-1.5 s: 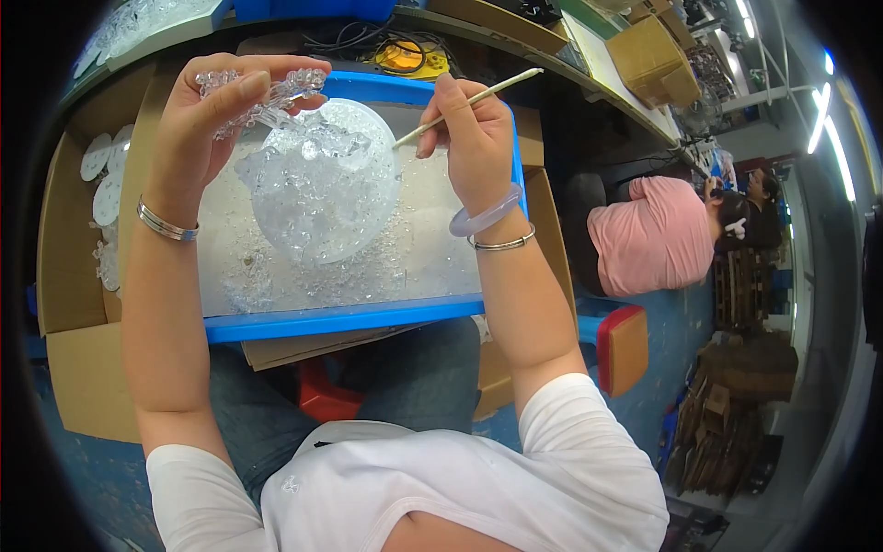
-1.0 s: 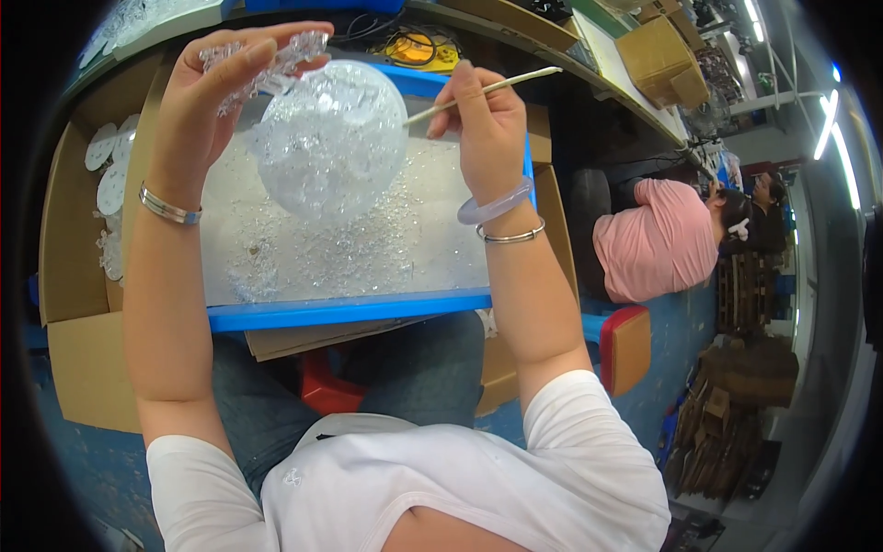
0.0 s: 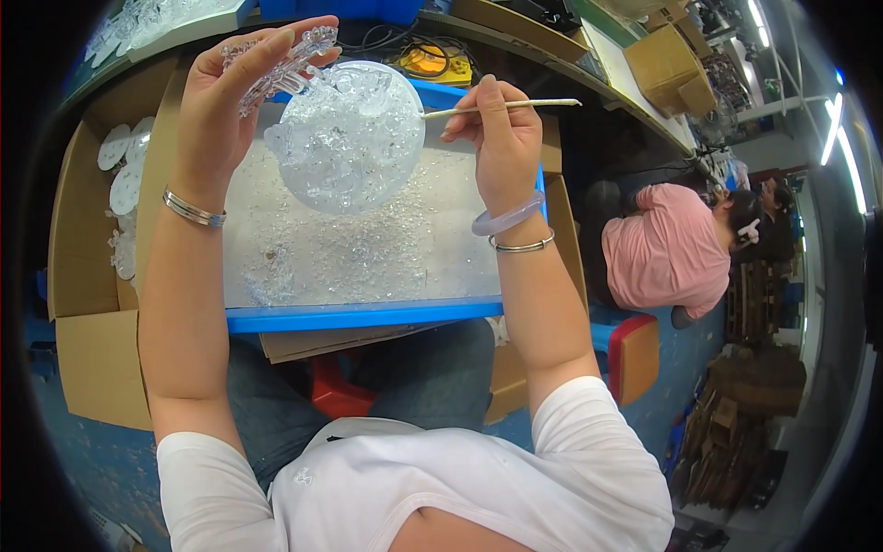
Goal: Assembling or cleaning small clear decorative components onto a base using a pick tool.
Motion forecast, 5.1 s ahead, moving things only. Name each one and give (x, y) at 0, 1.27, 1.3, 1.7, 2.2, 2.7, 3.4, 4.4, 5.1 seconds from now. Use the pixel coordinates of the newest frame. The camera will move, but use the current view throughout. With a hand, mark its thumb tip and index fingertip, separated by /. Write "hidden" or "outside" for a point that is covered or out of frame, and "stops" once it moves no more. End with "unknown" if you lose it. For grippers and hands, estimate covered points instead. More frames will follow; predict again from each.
clear plastic ornament with round base: (342, 131) (341, 120) (340, 121) (333, 121) (332, 115) (337, 130) (315, 96) stops
thin wooden pick stick: (502, 105) (488, 110) (485, 110) (471, 113) (468, 115) (504, 103) (489, 108) (460, 115) (459, 121)
left hand: (275, 45)/(308, 45) (258, 36)/(293, 21) (256, 35)/(291, 21) (256, 31)/(289, 19) (251, 29)/(284, 15) (268, 31)/(304, 20) (226, 24)/(248, 10) (241, 31)/(261, 14) (220, 18)/outside
right hand: (494, 84)/(464, 104) (472, 89)/(450, 116) (469, 89)/(447, 117) (452, 97)/(435, 125) (443, 100)/(428, 130) (496, 80)/(470, 100) (471, 93)/(444, 113) (444, 103)/(422, 121) (445, 108)/(422, 125)

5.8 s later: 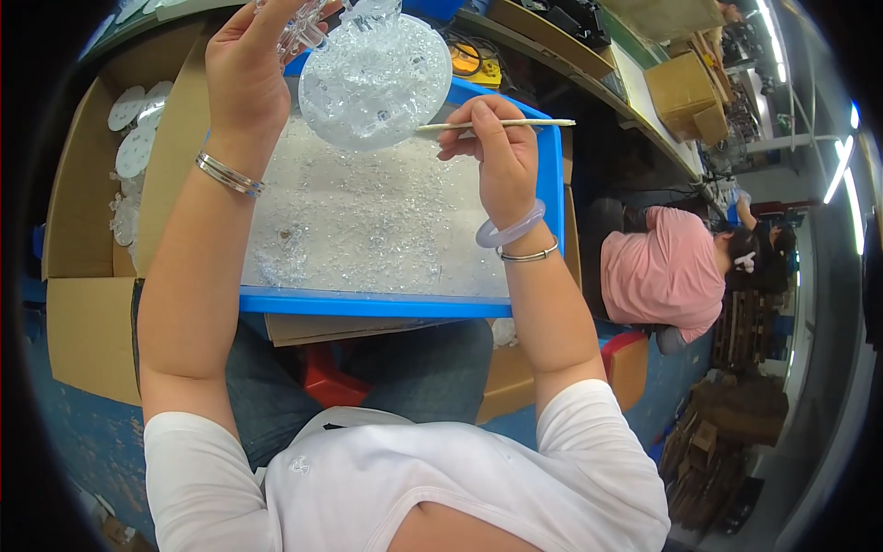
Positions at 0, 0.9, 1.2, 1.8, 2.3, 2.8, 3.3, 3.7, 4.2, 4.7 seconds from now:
clear plastic ornament with round base: (370, 75) (370, 76) (370, 74) (370, 71) (367, 61) (386, 67) (392, 79) (390, 78) (396, 55) (409, 80)
thin wooden pick stick: (495, 123) (500, 124) (475, 130) (492, 126) (468, 120) (459, 126) (446, 132) (458, 129) (487, 121) (513, 132)
right hand: (485, 107)/(457, 118) (489, 106)/(461, 117) (462, 114)/(438, 131) (482, 107)/(454, 118) (444, 110)/(442, 108) (437, 117)/(436, 115) (427, 125)/(433, 133) (440, 124)/(440, 133) (465, 107)/(458, 120) (496, 93)/(461, 96)

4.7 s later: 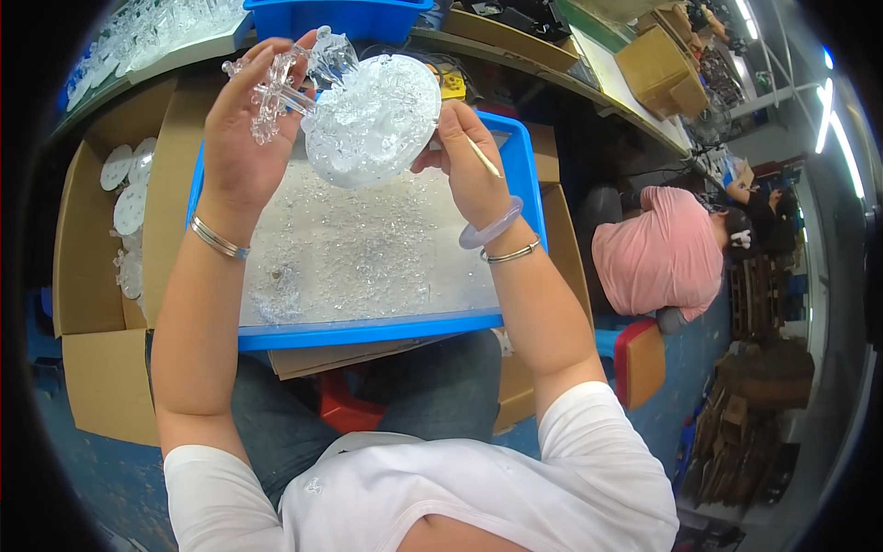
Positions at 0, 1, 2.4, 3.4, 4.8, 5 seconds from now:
clear plastic ornament with round base: (359, 116) (366, 109) (346, 112) (344, 110) (319, 109) (319, 113)
thin wooden pick stick: (472, 145) (473, 132) (497, 133) (484, 138) (453, 127) (466, 122)
left hand: (246, 53)/(279, 45) (297, 70)/(338, 71) (264, 64)/(309, 67) (251, 64)/(290, 50) (215, 61)/(252, 52) (215, 61)/(254, 56)
right hand: (447, 111)/(417, 119) (453, 109)/(431, 119) (488, 98)/(457, 131) (465, 104)/(439, 136) (441, 113)/(438, 121) (434, 103)/(437, 105)

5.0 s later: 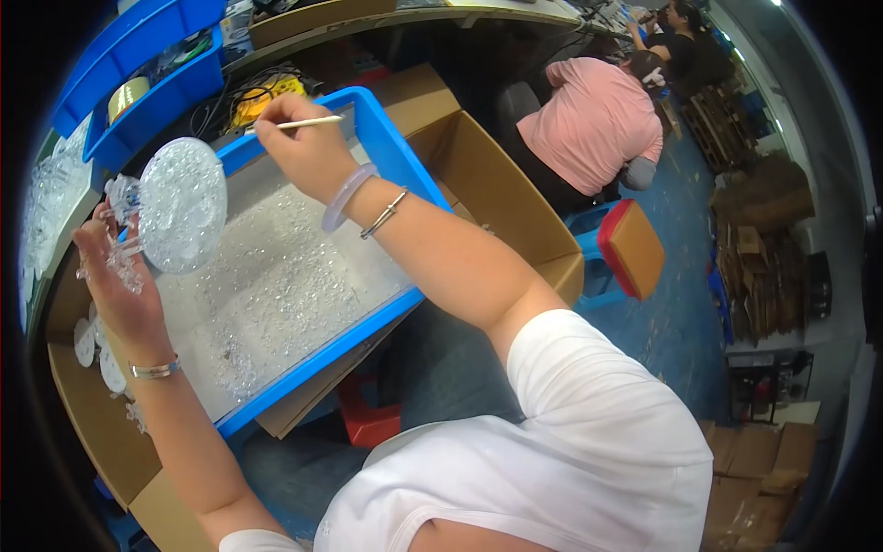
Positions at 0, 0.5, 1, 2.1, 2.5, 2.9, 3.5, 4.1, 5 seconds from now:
thin wooden pick stick: (294, 124) (303, 126) (299, 135) (302, 132) (309, 126) (298, 140) (292, 147) (297, 137) (305, 130)
left hand: (75, 241)/(102, 207) (86, 229)/(116, 212) (81, 233)/(114, 229) (90, 236)/(112, 204) (86, 236)/(104, 202) (86, 239)/(103, 206) (82, 239)/(101, 208) (102, 236)/(106, 199) (92, 225)/(117, 204)
right hand: (253, 131)/(261, 128) (271, 111)/(271, 143) (264, 126)/(265, 155) (265, 121)/(266, 149) (278, 108)/(274, 138) (263, 127)/(264, 155) (255, 141)/(260, 169) (260, 131)/(265, 161) (275, 115)/(274, 147)

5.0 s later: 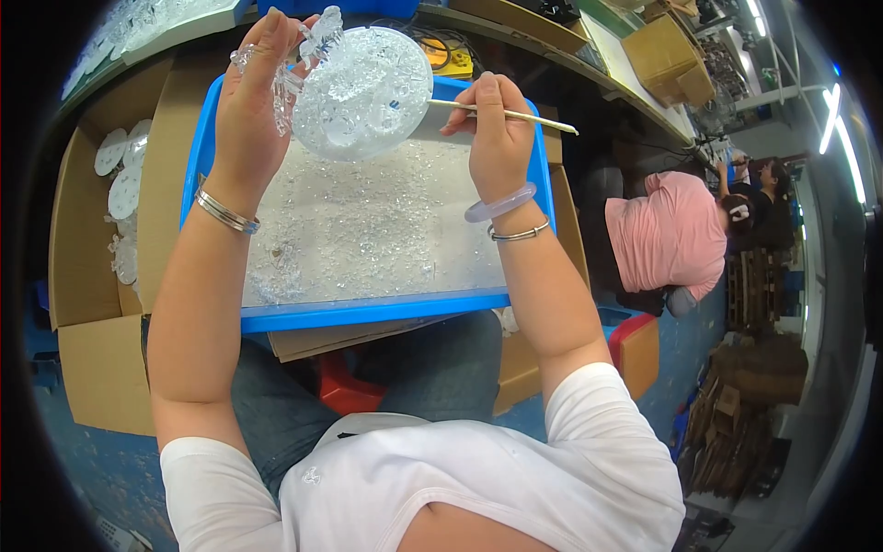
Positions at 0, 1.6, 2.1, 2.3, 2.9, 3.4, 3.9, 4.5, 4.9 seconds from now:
clear plastic ornament with round base: (352, 92) (361, 92) (348, 91) (360, 88) (359, 83) (357, 87) (329, 77) (325, 81) (351, 89)
thin wooden pick stick: (502, 112) (529, 105) (509, 115) (514, 115) (499, 112) (497, 110) (437, 108) (452, 96) (509, 112)
left hand: (258, 27)/(296, 32) (272, 28)/(318, 29) (262, 26)/(311, 24) (272, 32)/(315, 23) (236, 32)/(285, 23) (238, 31)/(287, 24) (193, 46)/(236, 32) (207, 51)/(240, 34) (254, 28)/(291, 32)
right hand: (488, 81)/(463, 104) (515, 74)/(487, 91) (502, 81)/(473, 106) (504, 82)/(479, 104) (470, 82)/(448, 113) (473, 81)/(449, 113) (416, 113)/(416, 125) (444, 79)/(441, 87) (510, 78)/(474, 98)

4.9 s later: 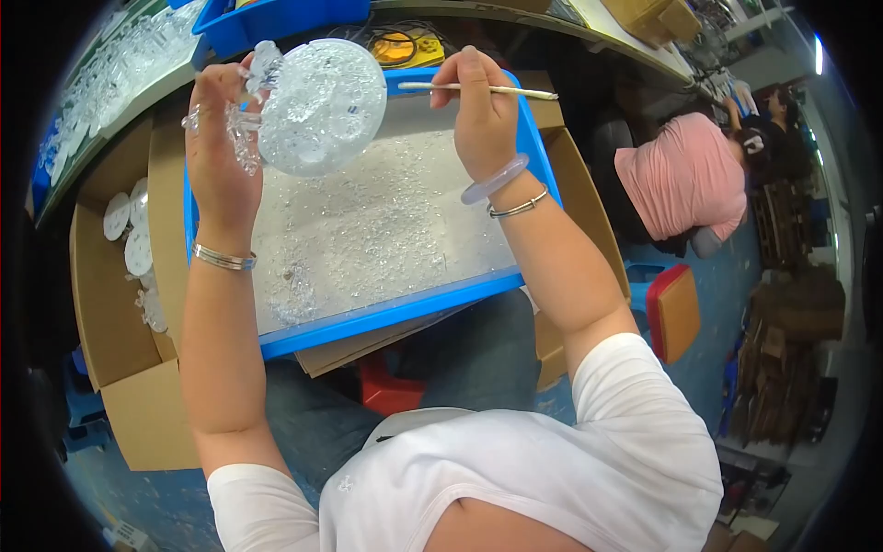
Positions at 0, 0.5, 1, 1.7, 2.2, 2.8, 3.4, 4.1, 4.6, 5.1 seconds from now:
clear plastic ornament with round base: (310, 109) (308, 108) (302, 112) (293, 100) (299, 94) (292, 96) (338, 117) (299, 152) (300, 156) (302, 161)
thin wooden pick stick: (477, 88) (454, 97) (454, 98) (417, 122) (434, 110) (479, 83) (479, 99) (457, 102) (452, 104) (448, 108)
left hand: (199, 84)/(237, 74) (202, 80)/(245, 70) (195, 77)/(236, 85) (176, 86)/(223, 74) (185, 85)/(229, 75) (165, 93)/(204, 94) (260, 54)/(274, 75) (240, 87)/(238, 124) (245, 89)/(239, 133) (242, 89)/(236, 141)
right hand: (468, 53)/(439, 82) (437, 66)/(418, 106) (429, 71)/(416, 109) (396, 95)/(386, 129) (414, 81)/(400, 117) (471, 53)/(441, 82) (434, 66)/(402, 73) (443, 62)/(430, 114) (430, 67)/(419, 118) (424, 70)/(417, 125)

